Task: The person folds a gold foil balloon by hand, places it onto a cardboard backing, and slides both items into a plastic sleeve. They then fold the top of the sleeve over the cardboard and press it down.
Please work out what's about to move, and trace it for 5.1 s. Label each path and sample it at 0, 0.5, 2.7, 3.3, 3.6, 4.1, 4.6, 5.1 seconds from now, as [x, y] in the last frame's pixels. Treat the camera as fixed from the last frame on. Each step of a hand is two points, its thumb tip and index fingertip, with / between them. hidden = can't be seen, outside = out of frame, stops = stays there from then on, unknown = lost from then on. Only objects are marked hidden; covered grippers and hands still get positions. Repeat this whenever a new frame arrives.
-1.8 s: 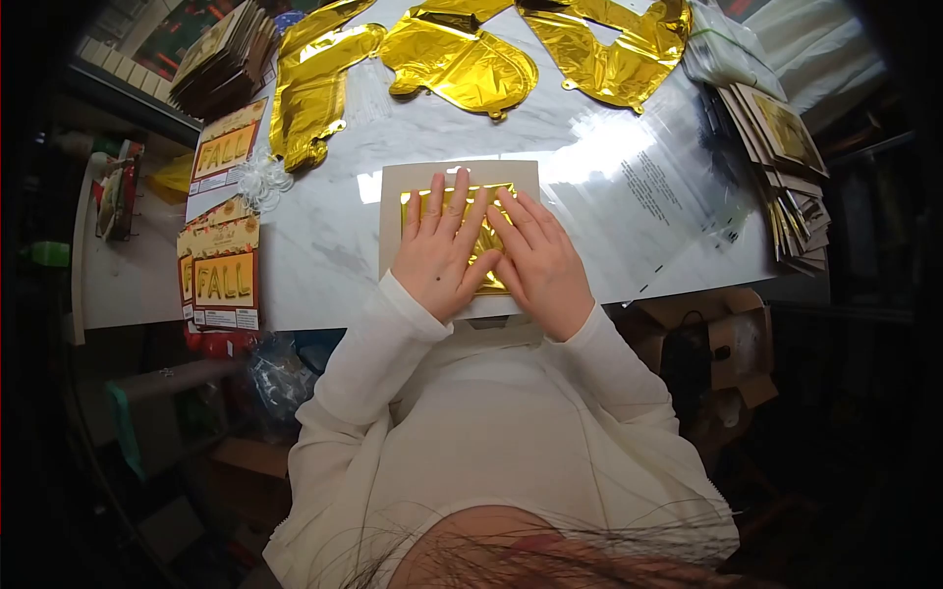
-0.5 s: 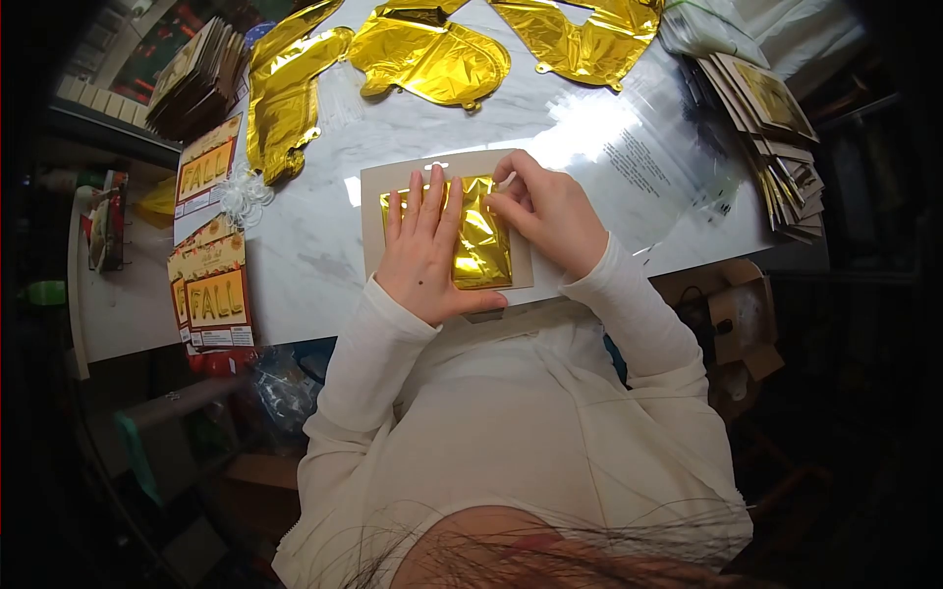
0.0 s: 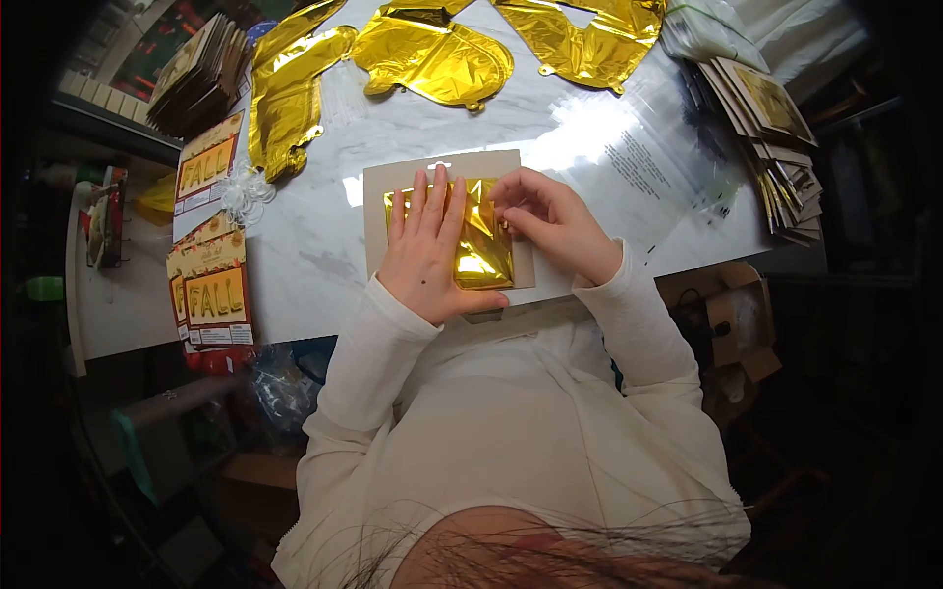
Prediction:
right hand: [500, 207]/[491, 192] [509, 226]/[479, 200] [512, 230]/[509, 220] [508, 238]/[513, 226] [504, 238]/[510, 226] [506, 233]/[502, 221] [505, 232]/[506, 216] [506, 235]/[508, 223]

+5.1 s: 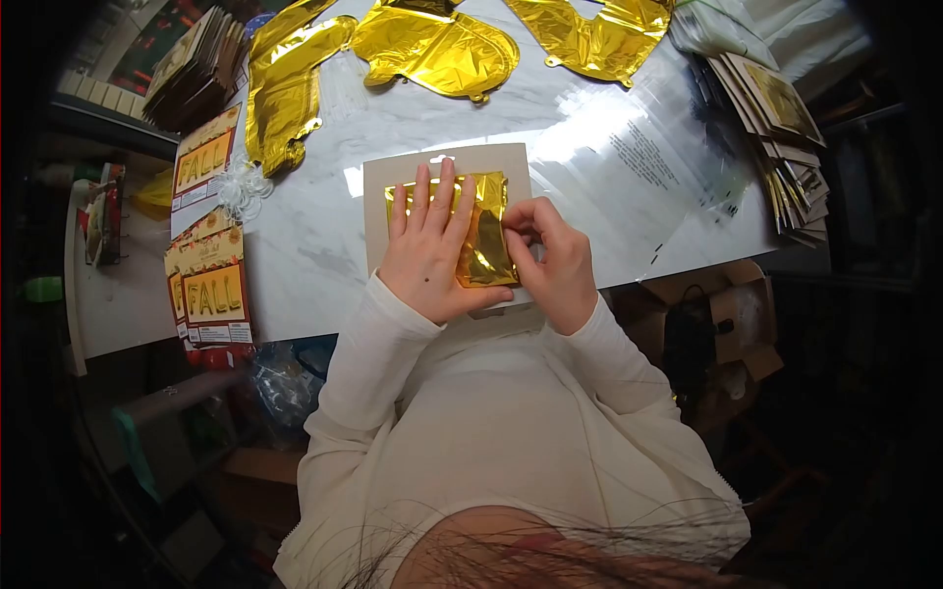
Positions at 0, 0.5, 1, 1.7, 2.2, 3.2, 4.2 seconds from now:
left hand: [506, 296]/[469, 177] [492, 254]/[495, 192] [494, 252]/[499, 194] [497, 253]/[499, 197] [490, 251]/[494, 192] [489, 252]/[489, 193] [500, 256]/[504, 196]
right hand: [511, 232]/[513, 220] [522, 242]/[519, 233] [512, 256]/[520, 247] [529, 253]/[532, 242] [522, 258]/[526, 251] [511, 261]/[513, 251] [518, 258]/[506, 232]

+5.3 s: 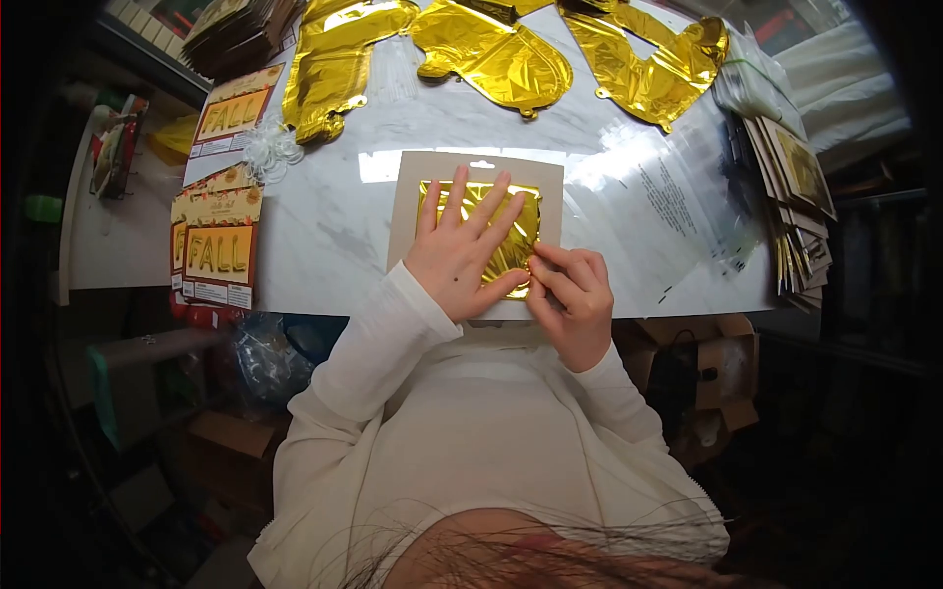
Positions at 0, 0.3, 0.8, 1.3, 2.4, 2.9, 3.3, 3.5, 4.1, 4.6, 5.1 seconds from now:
right hand: [541, 281]/[535, 265] [562, 248]/[551, 225] [559, 250]/[541, 217] [550, 248]/[537, 221] [558, 244]/[550, 235] [552, 270]/[547, 258] [558, 262]/[556, 248] [550, 247]/[544, 216] [563, 225]/[549, 201] [564, 230]/[544, 197] [573, 214]/[560, 191]

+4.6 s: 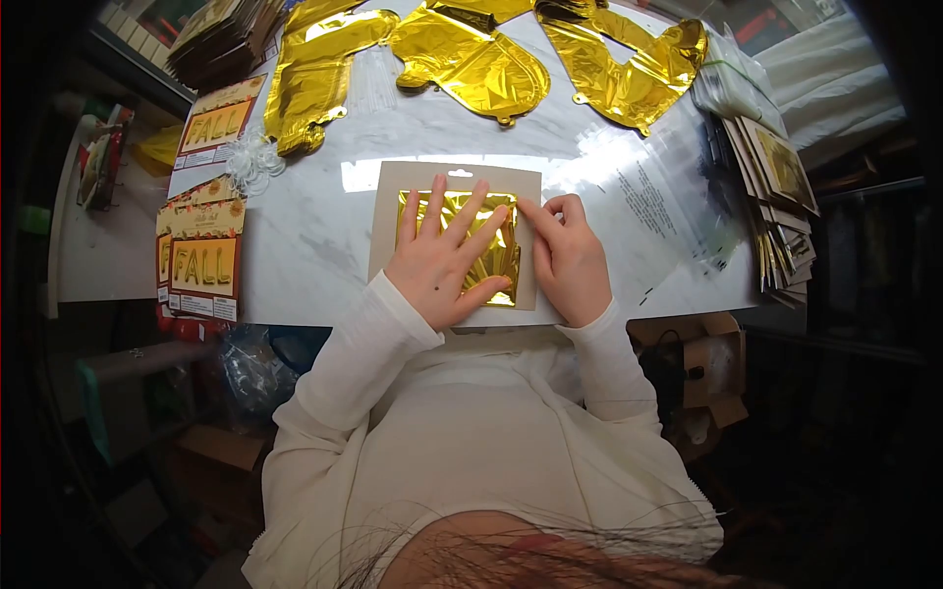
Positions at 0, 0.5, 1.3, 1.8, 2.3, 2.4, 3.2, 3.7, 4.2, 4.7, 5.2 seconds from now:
right hand: [542, 236]/[521, 204] [551, 220]/[538, 198] [524, 270]/[532, 266] [522, 254]/[537, 228] [516, 241]/[525, 232] [515, 240]/[523, 233] [511, 270]/[518, 249] [513, 272]/[515, 258] [508, 278]/[509, 270] [499, 299]/[505, 281] [505, 284]/[506, 272]

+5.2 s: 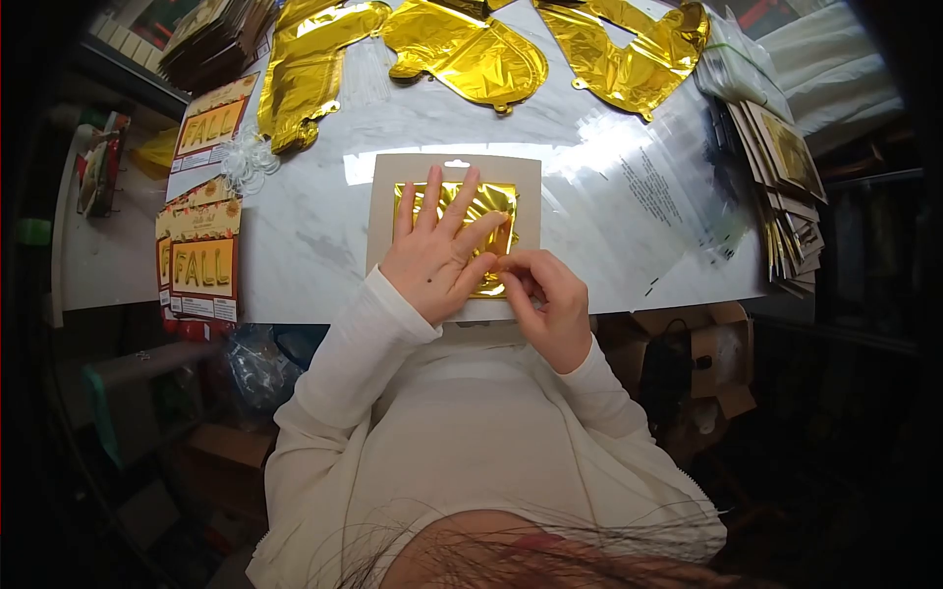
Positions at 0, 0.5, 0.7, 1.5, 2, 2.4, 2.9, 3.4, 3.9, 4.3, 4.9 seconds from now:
gold foil balloon: [454, 240] [456, 240] [456, 240] [447, 248] [402, 229] [451, 229] [457, 225] [437, 230] [369, 230] [383, 212] [375, 214]
left hand: [486, 257]/[497, 214] [487, 260]/[505, 211] [491, 263]/[499, 192] [435, 294]/[428, 227] [314, 222]/[315, 198] [404, 294]/[380, 243] [392, 279]/[386, 261] [410, 271]/[393, 246] [296, 267]/[288, 257] [318, 312]/[324, 318] [281, 293]/[251, 261]
right hand: [505, 276]/[505, 264] [517, 280]/[511, 269] [525, 278]/[522, 263] [516, 261]/[485, 247] [514, 236]/[519, 204] [549, 211]/[561, 179] [522, 296]/[518, 270] [478, 247]/[454, 228] [482, 274]/[490, 217] [502, 288]/[501, 243] [516, 290]/[493, 245]

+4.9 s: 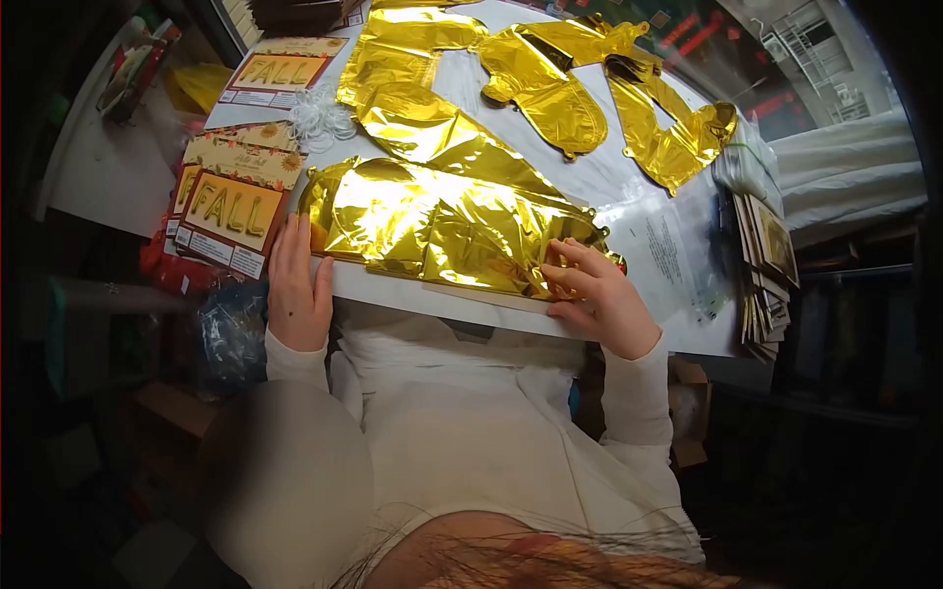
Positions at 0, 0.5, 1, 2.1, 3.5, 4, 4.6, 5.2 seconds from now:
gold foil balloon: [454, 211] [441, 208] [425, 212] [430, 204] [440, 213] [448, 209] [442, 206] [434, 208]
left hand: [322, 260]/[301, 217] [322, 264]/[298, 221] [372, 191]/[370, 153] [365, 185]/[373, 156] [421, 258]/[421, 200] [426, 260]/[418, 199] [424, 261]/[417, 199] [425, 260]/[410, 196]
right hand: [556, 309]/[548, 266] [545, 243]/[524, 198] [541, 241]/[518, 196] [542, 230]/[521, 196] [538, 231]/[520, 197] [471, 255]/[467, 196] [493, 294]/[502, 239] [448, 134]/[464, 124]

